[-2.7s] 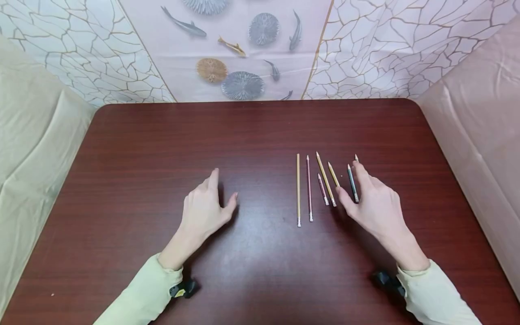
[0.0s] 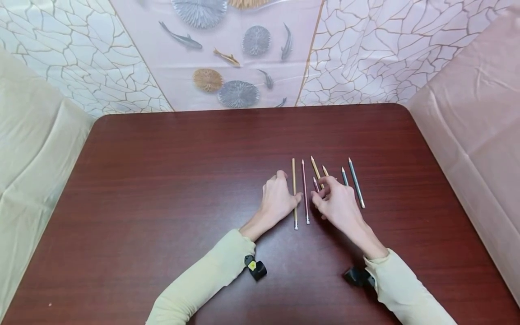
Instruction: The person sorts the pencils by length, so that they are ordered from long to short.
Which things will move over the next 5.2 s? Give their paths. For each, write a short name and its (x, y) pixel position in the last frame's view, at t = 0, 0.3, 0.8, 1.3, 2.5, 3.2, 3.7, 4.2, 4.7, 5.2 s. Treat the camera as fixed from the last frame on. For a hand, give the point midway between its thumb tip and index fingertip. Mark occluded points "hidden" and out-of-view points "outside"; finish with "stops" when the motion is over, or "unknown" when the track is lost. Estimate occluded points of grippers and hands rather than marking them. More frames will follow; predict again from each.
long unsharpened yellow pencil: (295, 193) (295, 193) (292, 193) (290, 194) (280, 195) (268, 194) (256, 193) (248, 193) (243, 193) (241, 194)
long pink pencil: (306, 191) (306, 191) (306, 191) (306, 191) (306, 193) (297, 191) (287, 191) (276, 192) (268, 194) (261, 193)
left hand: (298, 185) (299, 187) (297, 191) (295, 194) (284, 195) (274, 190) (262, 189) (254, 192) (249, 193) (247, 193)
right hand: (320, 187) (320, 188) (318, 190) (315, 192) (312, 198) (304, 197) (293, 197) (282, 198) (274, 200) (268, 199)

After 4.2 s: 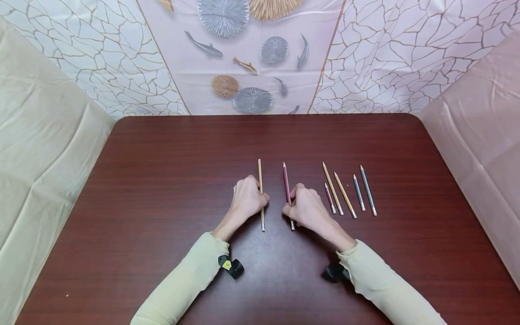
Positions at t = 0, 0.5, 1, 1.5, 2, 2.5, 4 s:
long pink pencil: (288, 196) (280, 197) (273, 196) (270, 197) stops
right hand: (294, 201) (286, 203) (280, 202) (276, 203) stops

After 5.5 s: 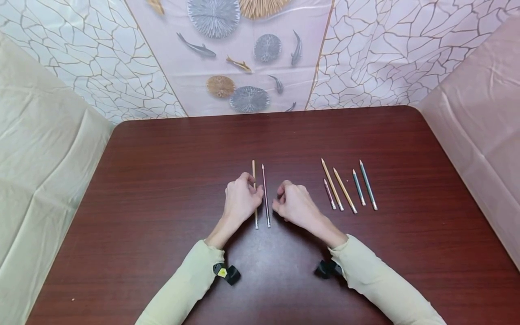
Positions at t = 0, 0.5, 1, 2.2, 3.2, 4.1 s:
left hand: (263, 184) (271, 184) (291, 181) (338, 185) (347, 191) (346, 187)
right hand: (281, 198) (293, 194) (309, 192) (362, 188) (382, 187) (379, 187)

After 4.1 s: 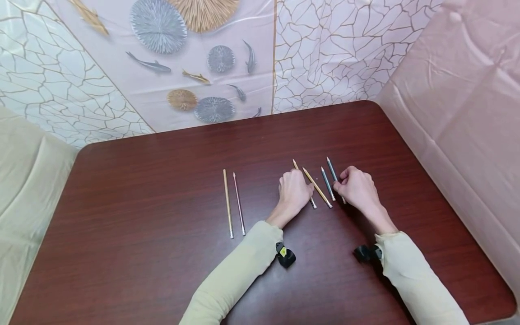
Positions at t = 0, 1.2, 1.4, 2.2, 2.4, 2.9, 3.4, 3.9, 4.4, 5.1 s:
sharpened yellow pencil: (305, 183) (308, 182) (309, 181) (308, 182) (307, 181) (304, 182) (301, 182) (296, 184) (289, 185) (278, 186)
long blue pencil: (336, 180) (336, 178) (336, 177) (336, 178) (336, 178) (335, 178) (332, 179) (326, 180) (318, 182) (305, 184)
left hand: (313, 184) (315, 183) (314, 181) (313, 179) (313, 179) (310, 180) (306, 182) (301, 183) (294, 184) (283, 185)
right hand: (343, 181) (343, 183) (343, 183) (343, 182) (343, 182) (341, 179) (339, 180) (334, 183) (326, 184) (317, 185)

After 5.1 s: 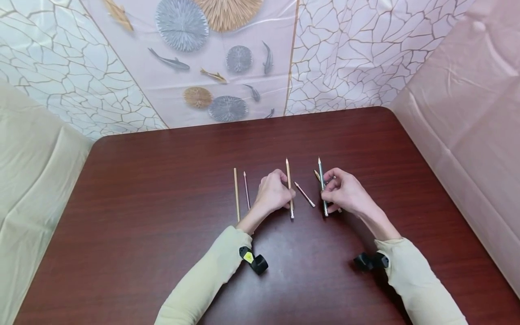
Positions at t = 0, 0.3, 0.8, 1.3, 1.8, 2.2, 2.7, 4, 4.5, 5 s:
sharpened yellow pencil: (289, 188) (285, 190) (279, 192) (271, 193) (265, 195) (262, 197) (259, 198) (258, 202) stops
long blue pencil: (323, 186) (318, 188) (308, 190) (301, 190) (296, 191) (292, 192) (290, 193) (288, 196) (284, 199) (277, 201)
left hand: (294, 187) (291, 189) (284, 191) (276, 192) (270, 194) (267, 195) (264, 198) (264, 205) stops
right hand: (329, 188) (323, 187) (313, 189) (306, 190) (301, 190) (299, 192) (295, 193) (293, 195) (290, 202) (285, 204)

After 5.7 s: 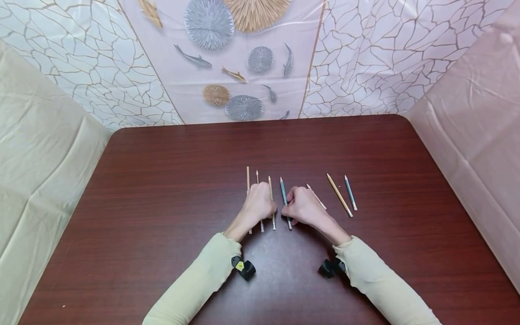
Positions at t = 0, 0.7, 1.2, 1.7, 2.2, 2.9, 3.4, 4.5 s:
left hand: (276, 205) (276, 203) (276, 204) (275, 204) (276, 204) (284, 196) (283, 194) (299, 181)
right hand: (292, 206) (289, 206) (289, 206) (288, 207) (289, 207) (293, 202) (312, 199) (330, 198)

